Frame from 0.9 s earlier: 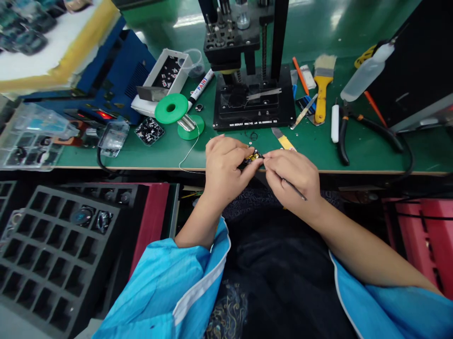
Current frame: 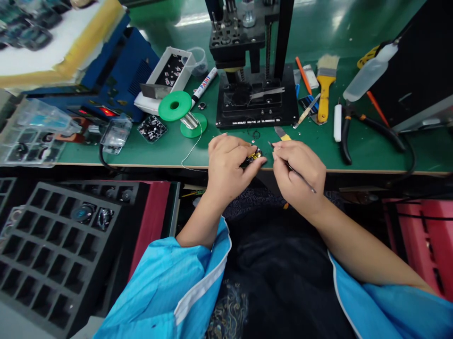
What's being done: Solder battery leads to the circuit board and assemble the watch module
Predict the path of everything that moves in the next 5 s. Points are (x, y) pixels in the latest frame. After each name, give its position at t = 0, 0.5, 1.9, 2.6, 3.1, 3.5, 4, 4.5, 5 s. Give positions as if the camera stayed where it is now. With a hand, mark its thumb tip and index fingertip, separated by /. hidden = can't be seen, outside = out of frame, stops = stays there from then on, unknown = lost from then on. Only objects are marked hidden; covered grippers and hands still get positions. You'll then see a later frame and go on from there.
open round watch module with battery: (254, 156) (255, 156) (241, 153) (245, 161) (246, 156) stops
black tweezers: (292, 169) (290, 171) (329, 156) (315, 138) (307, 127) (307, 151) (301, 154) stops
left hand: (265, 157)/(258, 154) (264, 157)/(257, 155) (265, 182)/(258, 182) (261, 164)/(254, 158) (269, 158)/(252, 147) (266, 163)/(253, 148) stops
right hand: (279, 158)/(269, 162) (272, 161)/(266, 170) (291, 164)/(294, 167) unknown

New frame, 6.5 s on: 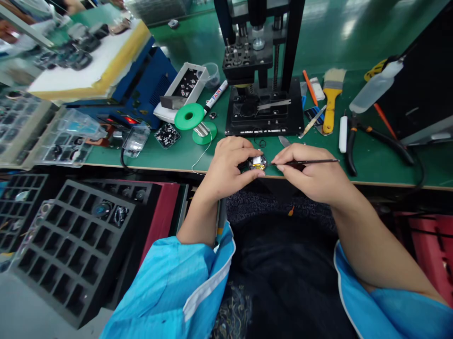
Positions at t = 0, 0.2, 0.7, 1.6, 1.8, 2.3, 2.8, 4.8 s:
open round watch module with battery: (256, 163) (257, 163) (257, 163) (255, 161) (255, 161) (247, 161) (251, 161) (113, 207)
black tweezers: (305, 162) (305, 162) (305, 161) (312, 162) (311, 161) (315, 161) (316, 160) hidden
left hand: (270, 174)/(263, 156) (269, 173)/(263, 156) (271, 176)/(264, 156) (272, 184)/(262, 150) (272, 183)/(263, 150) (248, 178)/(243, 151) (242, 169)/(243, 163) (153, 195)/(147, 186)

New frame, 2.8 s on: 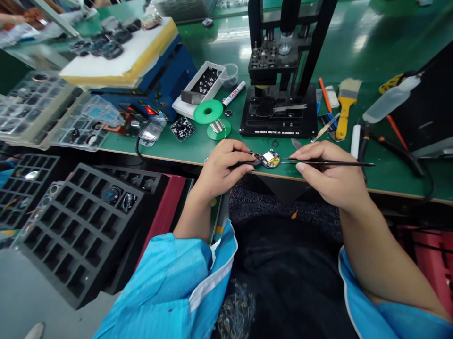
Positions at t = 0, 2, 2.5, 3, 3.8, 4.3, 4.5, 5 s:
open round watch module with battery: (263, 159) (141, 186) (59, 192) (73, 188) hidden hidden hidden (93, 190)
black tweezers: (329, 163) hidden hidden (322, 161) (342, 152) (315, 159) stops
round black watch case: (113, 51) (113, 51) (113, 51) (113, 51) (117, 50) (120, 49) (130, 47) (245, 121)
left hand: (254, 166)/(255, 161) (164, 184)/(158, 176) (84, 185)/(77, 187) (102, 178)/(94, 180) (146, 55)/(131, 60) (143, 63)/(117, 49) (145, 62)/(129, 55) (241, 109)/(238, 121)

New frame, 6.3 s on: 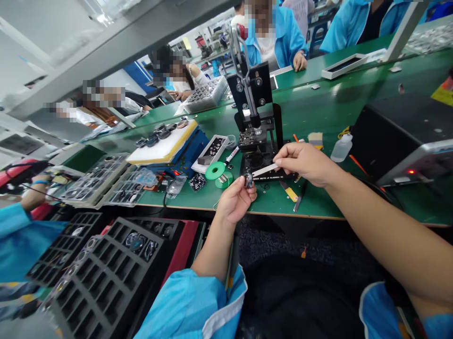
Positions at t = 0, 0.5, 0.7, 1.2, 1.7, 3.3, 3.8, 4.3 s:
round black watch case: (249, 179) (250, 179) (249, 178) (250, 176) (253, 160) stops
flat silver metal strip: (265, 169) (266, 170) (266, 170) (268, 168) (270, 161) (273, 158) stops
press lever with red knob: (239, 55) (239, 55) (239, 55) (239, 55) (239, 55) (239, 55) (242, 69) (245, 84)
left hand: (247, 174)/(246, 180) (248, 174)/(245, 181) (248, 174)/(245, 181) (250, 170)/(245, 178) (251, 161)/(249, 158) (252, 166)/(254, 162) unknown
right hand: (274, 164)/(276, 164) (272, 164)/(277, 164) (273, 164)/(276, 165) (274, 162)/(277, 164) (278, 161)/(279, 158) (288, 154)/(277, 153) stops

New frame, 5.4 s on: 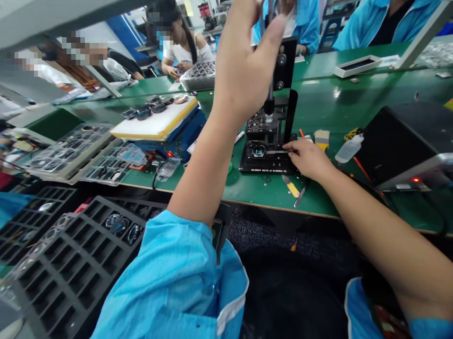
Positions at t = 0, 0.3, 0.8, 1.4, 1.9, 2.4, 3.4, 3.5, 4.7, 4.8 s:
round black watch case: (259, 150) (259, 150) (258, 148) (268, 159) (271, 163) (272, 165) (275, 166) (275, 167) (269, 171) (269, 171)
press lever with red knob: (271, 19) (270, 34) stops
left hand: (241, 5)/outside (240, 135)/(242, 133) (262, 148)/(259, 147) (269, 165)/(265, 153) (277, 171)/(271, 154) (276, 172)/(273, 156) (269, 172)/(274, 153) (268, 173)/(274, 155) (268, 170)/(267, 159) (268, 170)/(267, 159)
right hand: (291, 152)/(280, 147) (290, 151)/(280, 149) (292, 148)/(283, 148) (272, 163)/(266, 156) (274, 171)/(265, 162) (278, 173)/(264, 165) (278, 174)/(263, 164) (278, 174)/(263, 165) (278, 176)/(263, 170) (277, 176)/(263, 171)

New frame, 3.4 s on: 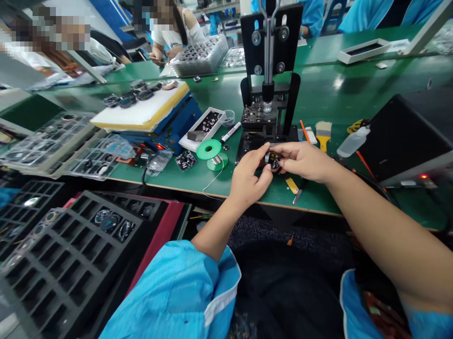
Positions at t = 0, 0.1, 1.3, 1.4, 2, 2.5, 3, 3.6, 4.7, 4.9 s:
round black watch case: (273, 161) (273, 161) (267, 165) (267, 166) (267, 163) (268, 159) (267, 160) (267, 157) (266, 159) (263, 163)
left hand: (266, 167)/(272, 147) (266, 168)/(272, 149) (266, 164)/(265, 153) (266, 165)/(265, 153) (262, 164)/(264, 153) (271, 161)/(267, 145) (270, 155)/(263, 151) (273, 168)/(269, 144) (269, 165)/(265, 144) (269, 168)/(266, 153)
right hand: (276, 169)/(261, 159) (276, 169)/(261, 159) (276, 171)/(260, 165) (276, 171)/(261, 166) (275, 172)/(262, 167) (273, 166)/(262, 153) (270, 168)/(268, 167) (275, 160)/(274, 162) (272, 164)/(275, 161) (270, 166)/(271, 167)

